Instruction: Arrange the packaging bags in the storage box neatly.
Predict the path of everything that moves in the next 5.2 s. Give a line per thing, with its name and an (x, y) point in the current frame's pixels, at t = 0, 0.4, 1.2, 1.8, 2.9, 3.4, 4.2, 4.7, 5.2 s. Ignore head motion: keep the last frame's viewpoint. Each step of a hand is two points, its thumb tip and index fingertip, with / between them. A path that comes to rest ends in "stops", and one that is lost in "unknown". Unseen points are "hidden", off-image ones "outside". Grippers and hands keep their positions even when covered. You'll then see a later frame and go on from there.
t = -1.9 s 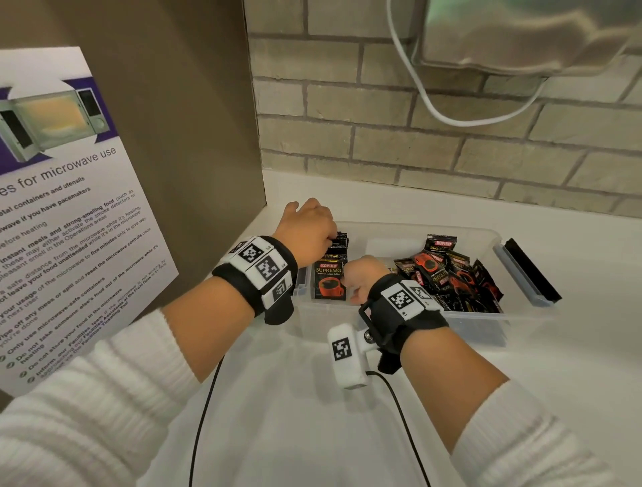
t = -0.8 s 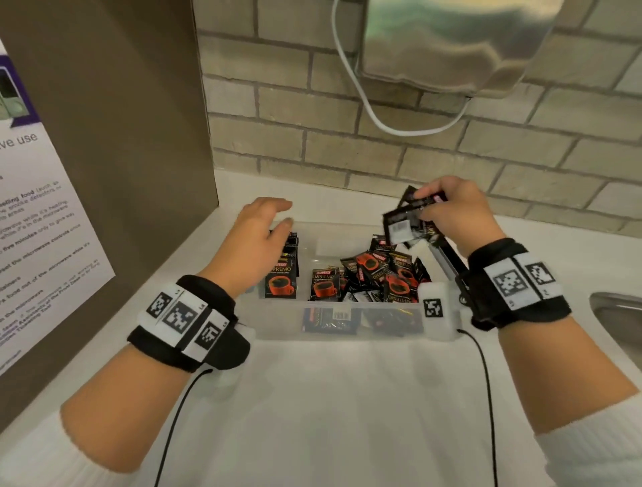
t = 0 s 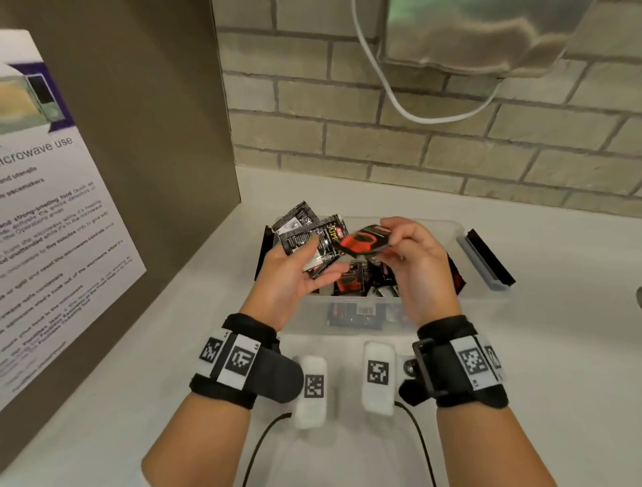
small bunch of black coffee sachets: (323, 242) (336, 244) (347, 241) (349, 259) (332, 257) (327, 255) (311, 238) (304, 272) (302, 277)
left hand: (320, 236)/(324, 230) (314, 230)/(310, 212) (326, 238)/(318, 218) (327, 252)/(349, 252) (324, 211)/(360, 222) (349, 234)/(362, 248) (314, 203)/(309, 200) (286, 255)/(286, 242) (285, 255)/(285, 242)
right hand: (388, 246)/(387, 241) (386, 252)/(382, 237) (381, 243)/(391, 218) (362, 238)/(366, 213) (311, 301)/(314, 203) (318, 287)/(321, 220) (322, 240)/(331, 243) (314, 268)/(314, 260) (310, 272)/(310, 267)

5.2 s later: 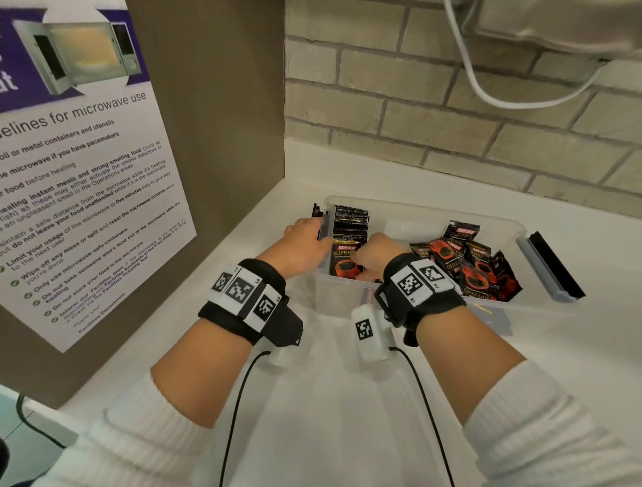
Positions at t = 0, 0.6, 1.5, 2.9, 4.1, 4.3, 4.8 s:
large bunch of black coffee sachets: hidden (472, 249) (505, 210) (403, 230) (398, 227) (400, 227) (397, 236)
left hand: (333, 236)/(333, 223) (332, 234)/(335, 221) (331, 224)/(328, 211) (413, 230)/(418, 215) (415, 251)/(415, 219) (414, 257)/(417, 218) (414, 267)/(416, 231)
right hand: (357, 256)/(356, 251) (461, 246)/(462, 236) (496, 198)/(495, 185) (434, 250)/(422, 194) (426, 219)/(424, 217) (421, 222)/(423, 217) (454, 204)/(445, 195)

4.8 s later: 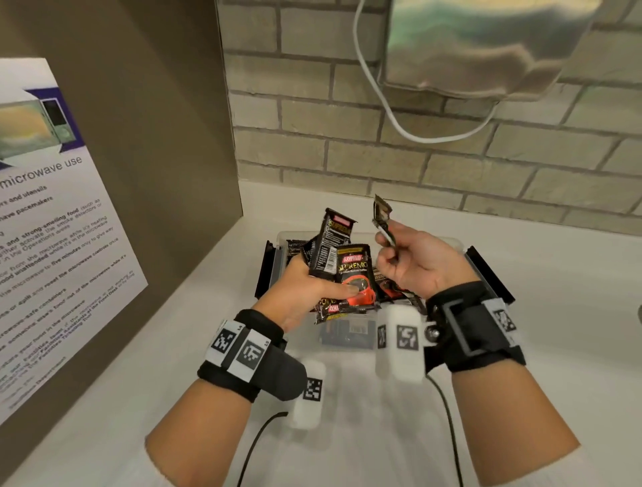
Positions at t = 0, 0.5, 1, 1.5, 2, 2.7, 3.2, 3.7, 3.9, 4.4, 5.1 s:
large bunch of black coffee sachets: (341, 265) (337, 257) (336, 257) (335, 251) (333, 257) (338, 252) (337, 247) (341, 256) (335, 253) (340, 254) (348, 243)
left hand: (358, 294)/(356, 260) (355, 285)/(353, 254) (354, 279)/(350, 247) (315, 233)/(329, 231) (339, 257)/(332, 239) (345, 241)/(347, 231) (325, 241)/(278, 190) (353, 228)/(358, 246) (326, 229)/(333, 249) (333, 240)/(329, 259) (314, 247)/(313, 202)
right hand: (388, 231)/(379, 224) (365, 248)/(362, 237) (363, 243)/(350, 253) (384, 239)/(383, 243) (373, 250)/(363, 238) (358, 233)/(349, 250) (372, 237)/(378, 268) (343, 243)/(345, 242) (353, 246)/(344, 229) (353, 248)/(364, 218) (386, 241)/(381, 223)

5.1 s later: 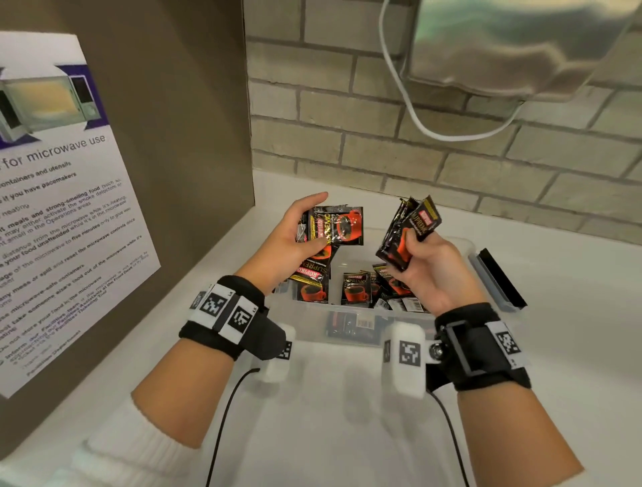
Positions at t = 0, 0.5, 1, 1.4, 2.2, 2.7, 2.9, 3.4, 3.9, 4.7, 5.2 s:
large bunch of black coffee sachets: (361, 237) (335, 264) (352, 233) (343, 232) (366, 236) (377, 243) (386, 241) (357, 241) (342, 237) (338, 254) (337, 260)
left hand: (327, 239)/(329, 193) (340, 277)/(351, 235) (312, 223)/(301, 195) (327, 219)/(319, 217) (338, 231)/(349, 243) (320, 238)/(309, 188) (311, 223)/(316, 209) (336, 228)/(332, 230) (350, 212)/(372, 218) (351, 218)/(368, 229) (356, 213)/(356, 218)
right hand: (400, 237)/(395, 218) (356, 258)/(353, 251) (379, 244)/(384, 231) (357, 247)/(343, 232) (374, 239)/(371, 228) (388, 250)/(390, 240) (387, 242)/(380, 226) (361, 240)/(345, 224) (342, 230)/(371, 181) (313, 291)/(338, 202) (312, 299)/(339, 201)

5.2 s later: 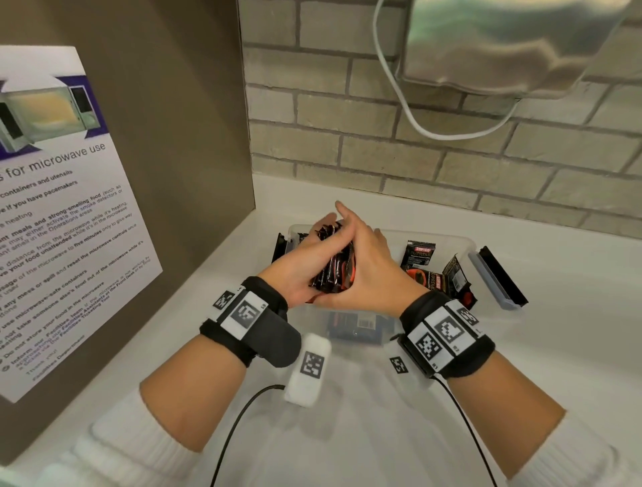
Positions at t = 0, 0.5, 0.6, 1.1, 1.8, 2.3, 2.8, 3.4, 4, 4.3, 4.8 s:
large bunch of black coffee sachets: (335, 261) (332, 256) (335, 260) (327, 254) (318, 252) (299, 276) (286, 283) (295, 284) (298, 293) (297, 290) (306, 281)
left hand: (353, 214)/(354, 219) (361, 246)/(371, 239) (363, 251)/(371, 245) (343, 261)/(350, 249) (318, 257)/(330, 237) (310, 276)/(312, 243) (307, 292)/(309, 243) (303, 278)/(303, 239) (291, 273)/(317, 249) (286, 268)/(309, 237) (376, 310)/(375, 312)
right hand: (311, 300)/(336, 202) (318, 294)/(329, 197) (327, 287)/(321, 225) (323, 288)/(324, 194) (328, 253)/(324, 243) (329, 282)/(332, 275) (317, 294)/(312, 284) (334, 298)/(322, 291) (335, 295)/(322, 297) (335, 294)/(320, 293) (425, 266)/(418, 260)

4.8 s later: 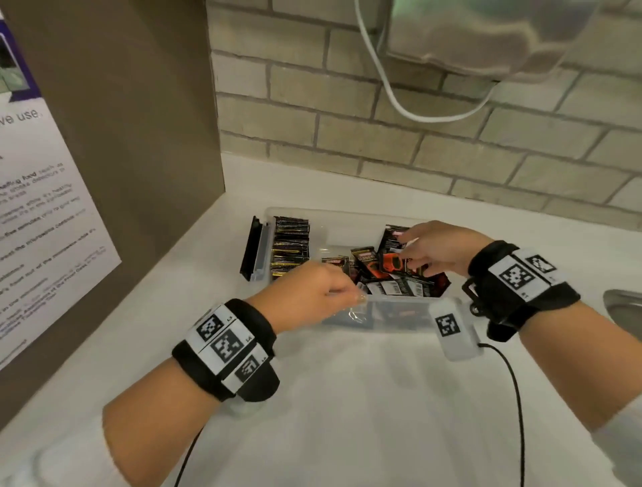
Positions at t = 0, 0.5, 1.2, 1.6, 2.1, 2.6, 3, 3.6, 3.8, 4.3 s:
few black coffee sachets: hidden (430, 278) (428, 240) (369, 227) (349, 233) (341, 228) (333, 222) (317, 233) (322, 233) (313, 236)
left hand: (360, 297)/(359, 299) (368, 295)/(371, 296) (367, 296)/(368, 296) (379, 251)/(371, 226) (329, 241)/(322, 221) (306, 226)/(301, 213) (326, 229)/(327, 213) (324, 216)/(336, 218) (319, 219)/(324, 222) (303, 229)/(298, 221)
right hand: (407, 251)/(400, 245) (396, 293)/(397, 240) (412, 238)/(417, 225) (364, 225)/(364, 215) (389, 240)/(397, 224) (378, 246)/(394, 222) (340, 244)/(341, 226) (321, 240)/(326, 231) (333, 234)/(340, 238) (324, 238)/(316, 230)

